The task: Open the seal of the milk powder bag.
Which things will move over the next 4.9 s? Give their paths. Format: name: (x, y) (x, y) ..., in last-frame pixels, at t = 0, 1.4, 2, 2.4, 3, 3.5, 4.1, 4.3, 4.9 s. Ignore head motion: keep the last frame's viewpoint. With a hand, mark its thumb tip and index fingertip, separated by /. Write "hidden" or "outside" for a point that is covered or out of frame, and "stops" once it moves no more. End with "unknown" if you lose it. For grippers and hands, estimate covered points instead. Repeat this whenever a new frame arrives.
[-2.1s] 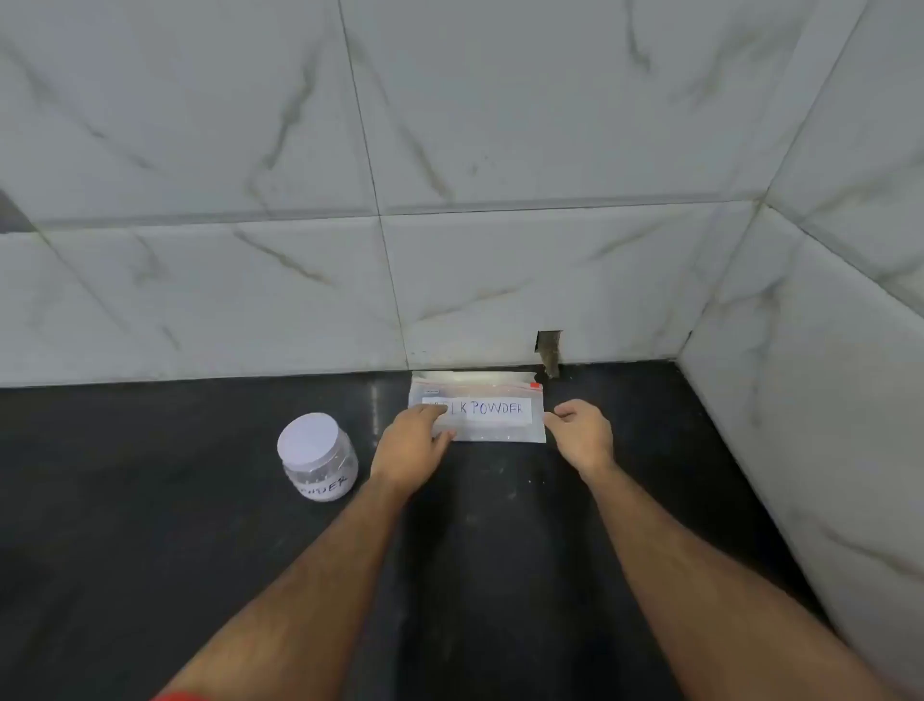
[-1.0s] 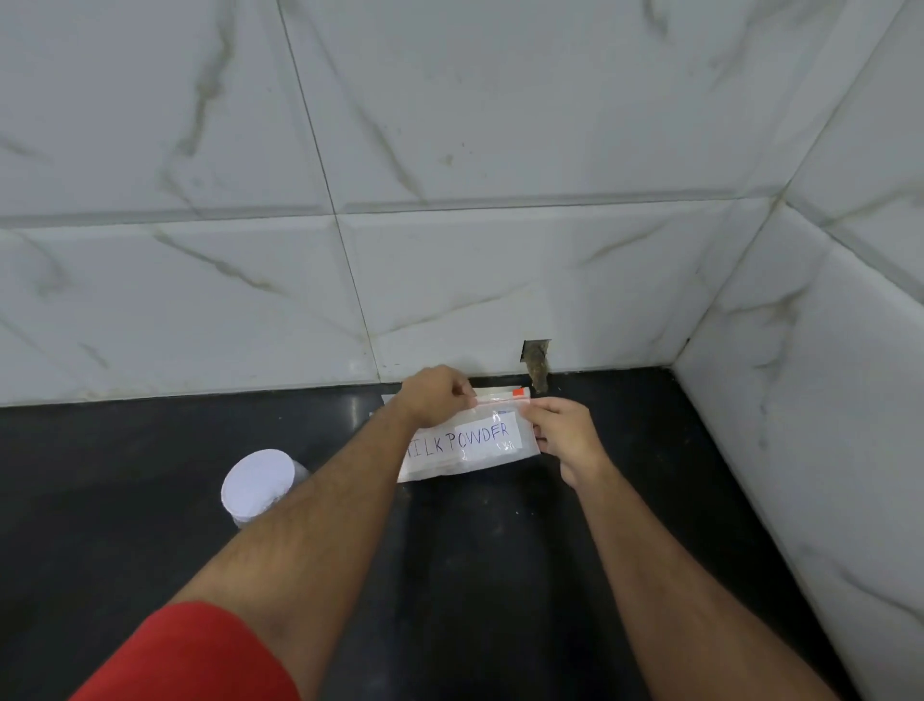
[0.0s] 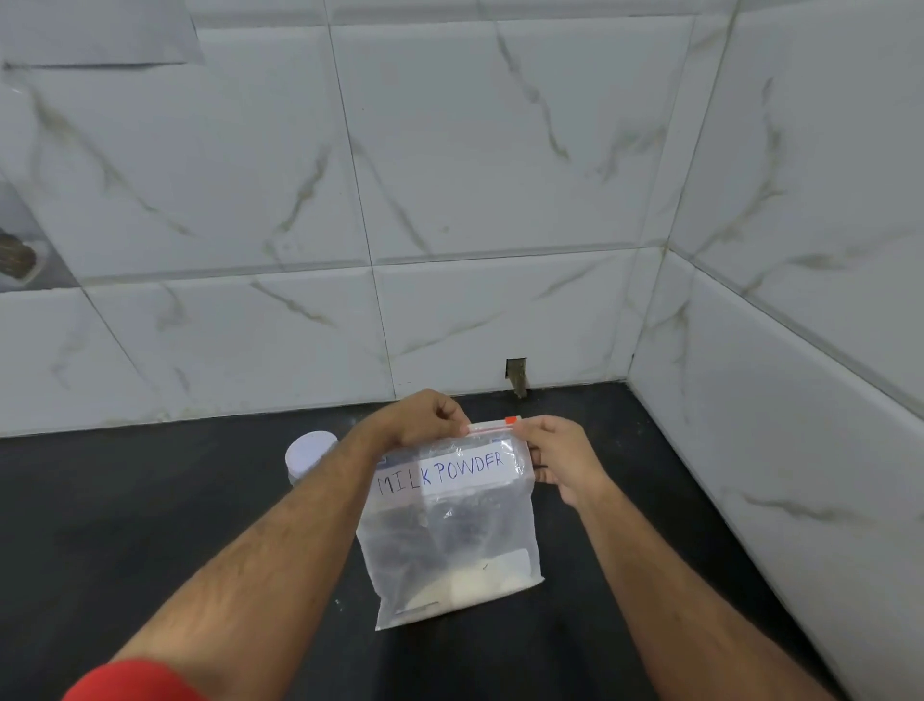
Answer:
clear zip bag labelled MILK POWDER: (450, 520) (458, 518) (455, 521) (453, 525) (459, 521) (466, 518) (469, 510) (483, 498) (492, 498)
left hand: (465, 429)/(465, 436) (494, 414)/(490, 432) (486, 419)/(483, 432) (468, 428)/(465, 438) (431, 430)/(428, 441) (383, 435)/(380, 446) (381, 424)/(381, 432) (397, 407)/(400, 412) (431, 395)/(410, 418)
right hand: (513, 426)/(510, 432) (521, 422)/(513, 426) (501, 418)/(502, 430) (513, 425)/(510, 435) (521, 426)/(521, 438) (533, 423)/(533, 435) (530, 423)/(537, 438) (502, 411)/(514, 431) (493, 422)/(493, 431)

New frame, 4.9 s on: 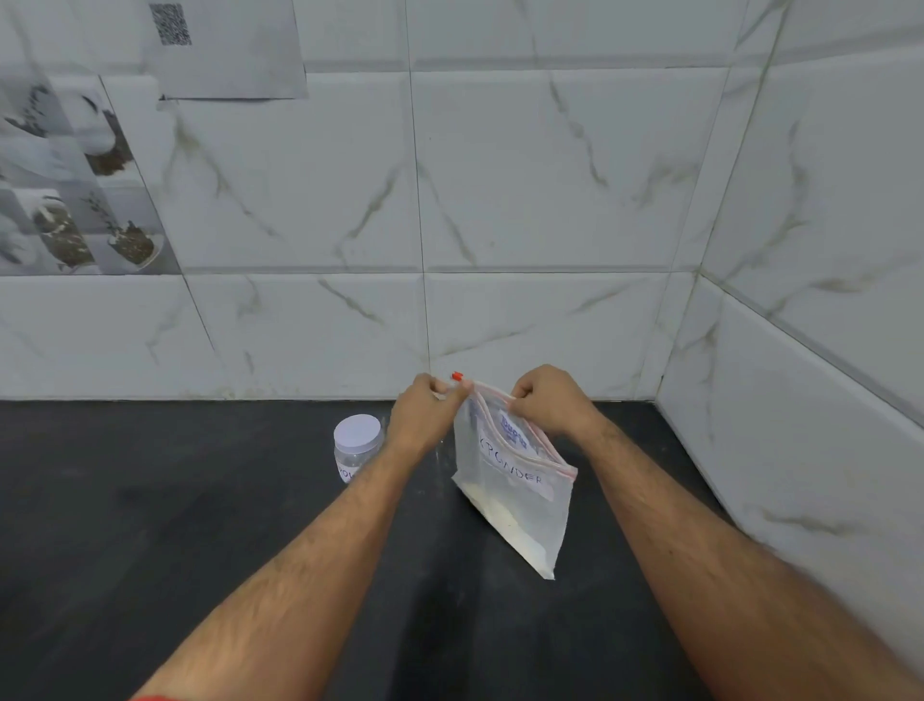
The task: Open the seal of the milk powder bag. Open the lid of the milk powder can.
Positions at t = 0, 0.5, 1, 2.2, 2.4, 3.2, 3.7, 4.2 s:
clear zip bag labelled MILK POWDER: (514, 477) (526, 473) (519, 441) (539, 439) (535, 438) (525, 436) stops
clear jar labelled POWDER: (355, 461) (355, 461) (355, 461) (355, 461) (355, 461) (355, 461) (354, 459) (345, 486)
left hand: (467, 379)/(447, 399) (488, 419)/(472, 433) (463, 385)/(452, 394) (524, 379)/(499, 397) (517, 376)/(499, 396) (363, 445)/(351, 404) (368, 452)/(364, 410) (359, 448)/(365, 429)
right hand: (520, 409)/(519, 417) (528, 404)/(533, 407) (583, 397)/(569, 404) (554, 392)/(566, 390) (546, 372)/(566, 361) (414, 464)/(415, 446) (409, 485)/(425, 457) (340, 502)/(376, 456)

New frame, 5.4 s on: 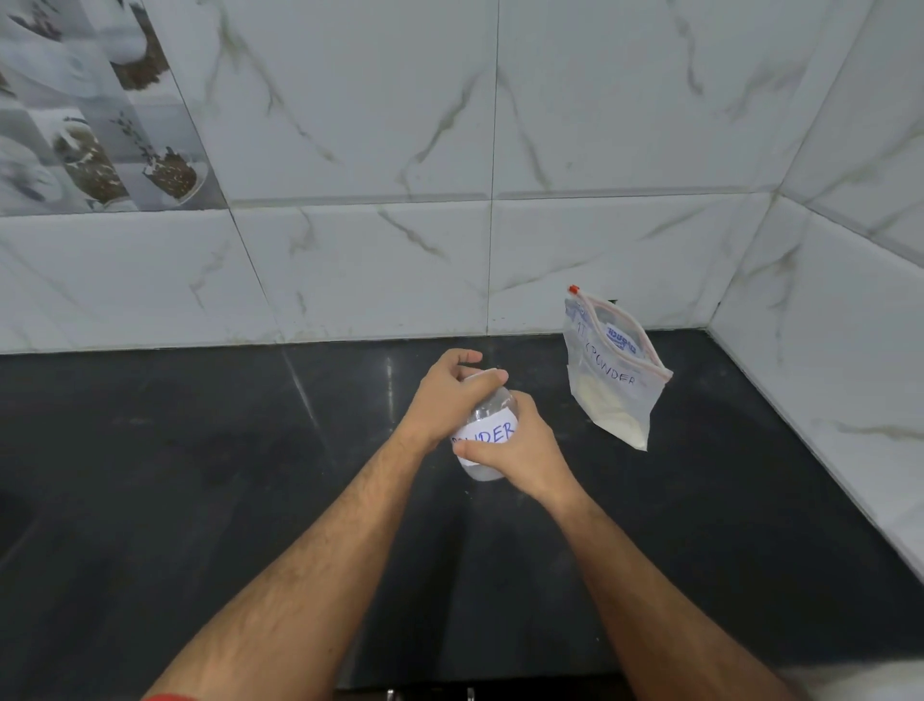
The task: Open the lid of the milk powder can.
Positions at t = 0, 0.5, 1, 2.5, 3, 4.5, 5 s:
clear jar labelled POWDER: (487, 437) (491, 435) (483, 431) (483, 425) (468, 428) (472, 437) (470, 449)
white round jar lid: (481, 380) (480, 391) (473, 383) (473, 382) (457, 385) (384, 442) (375, 472)
left hand: (503, 372)/(483, 359) (464, 409)/(456, 369) (473, 403)/(454, 356) (455, 393)/(442, 352) (479, 396)/(462, 352) (379, 442)/(382, 437) (367, 477)/(350, 471)
right hand: (454, 446)/(495, 395) (465, 459)/(506, 395) (456, 452)/(498, 390) (460, 451)/(498, 388) (441, 461)/(478, 395) (450, 477)/(485, 415) (448, 490)/(483, 430)

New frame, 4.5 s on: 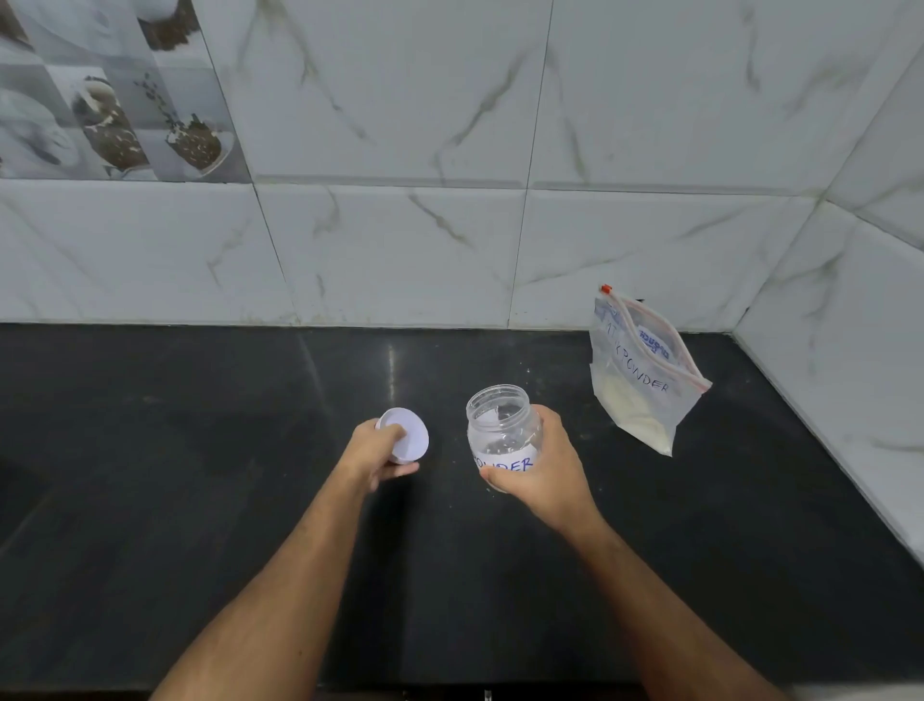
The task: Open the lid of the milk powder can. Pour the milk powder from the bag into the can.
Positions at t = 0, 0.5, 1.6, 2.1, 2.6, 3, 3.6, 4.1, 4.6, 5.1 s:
clear zip bag labelled MILK POWDER: (644, 370) (644, 370) (644, 370) (644, 370) (639, 376) (650, 377) (667, 374) (666, 392) (662, 403) (653, 406)
clear jar labelled POWDER: (504, 435) (499, 446) (442, 446) (451, 447) stops
white round jar lid: (404, 434) (392, 464) (382, 470) stops
left hand: (402, 434)/(403, 429) (386, 468)/(367, 461) (406, 471)/(420, 436) (470, 380)/(475, 371) (603, 353)/(600, 351) (649, 334)/(627, 343) (619, 332)/(626, 328) (632, 338)/(635, 330) (674, 397)/(625, 352) (630, 379)/(606, 396)
right hand: (480, 475)/(516, 413) (476, 488)/(511, 428) (430, 486)/(466, 420) (559, 356)/(553, 354) (658, 326)/(670, 322) (671, 340)/(672, 349) (740, 309)/(715, 313) (714, 310)/(687, 317) (697, 327)/(670, 335) (689, 340)/(685, 352)

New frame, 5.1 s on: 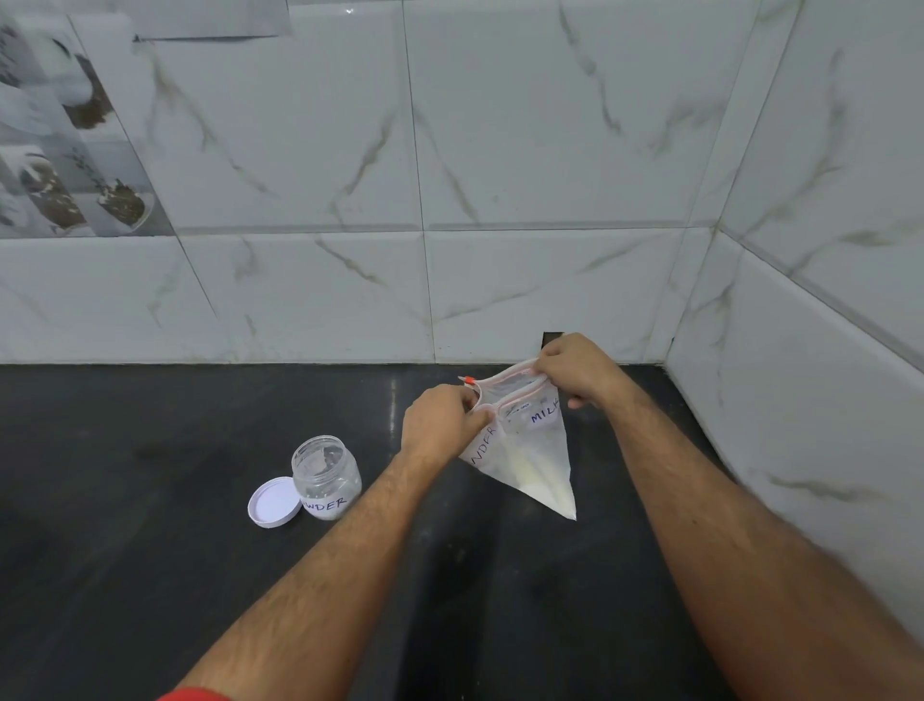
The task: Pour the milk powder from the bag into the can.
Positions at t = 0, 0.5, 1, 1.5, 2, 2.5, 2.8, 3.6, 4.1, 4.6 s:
clear zip bag labelled MILK POWDER: (523, 437) (520, 439) (498, 432) (445, 366) (402, 362) (373, 366) (373, 365) (327, 354) (331, 353) (338, 350)
left hand: (488, 409)/(463, 426) (477, 406)/(459, 427) (456, 386)/(442, 410) (417, 306)/(412, 327) (325, 348)/(301, 367) (277, 370)/(282, 380) (270, 325)/(283, 321) (270, 261)/(276, 271) (254, 315)/(267, 325) (256, 327)/(267, 335)
right hand: (546, 369)/(541, 381) (546, 372)/(541, 386) (531, 331)/(529, 351) (436, 433)/(398, 489) (501, 371)/(453, 348) (490, 352)/(438, 343) (449, 353)/(414, 349) (403, 382)/(403, 386) (421, 318)/(413, 328) (421, 315)/(413, 319)

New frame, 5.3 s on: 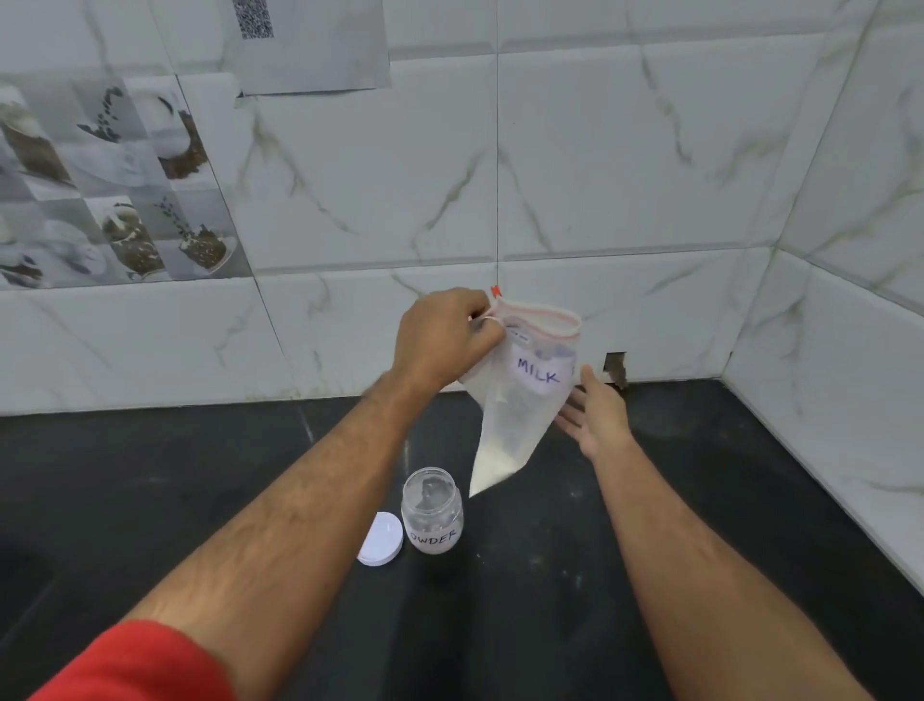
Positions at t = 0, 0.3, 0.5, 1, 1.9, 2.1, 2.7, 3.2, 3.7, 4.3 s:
clear zip bag labelled MILK POWDER: (520, 387) (510, 383) (519, 358) (492, 359) (466, 411) (457, 417) (431, 424) (427, 423) (414, 418) (409, 419)
left hand: (485, 320)/(466, 330) (491, 316)/(476, 328) (508, 304)/(493, 311) (448, 322)/(430, 337) (418, 458)/(389, 486) (416, 468)/(391, 494) (406, 481)/(398, 507) (405, 481)/(401, 510) (405, 486)/(408, 503) (405, 480)/(413, 485)
right hand: (576, 365)/(567, 377) (592, 408)/(571, 435) (554, 428)/(497, 458) (579, 398)/(529, 380) (544, 353)/(527, 358) (524, 347)/(510, 354) (481, 335)/(478, 345) (514, 343)/(464, 351) (511, 379)/(450, 386) (470, 394)/(434, 397)

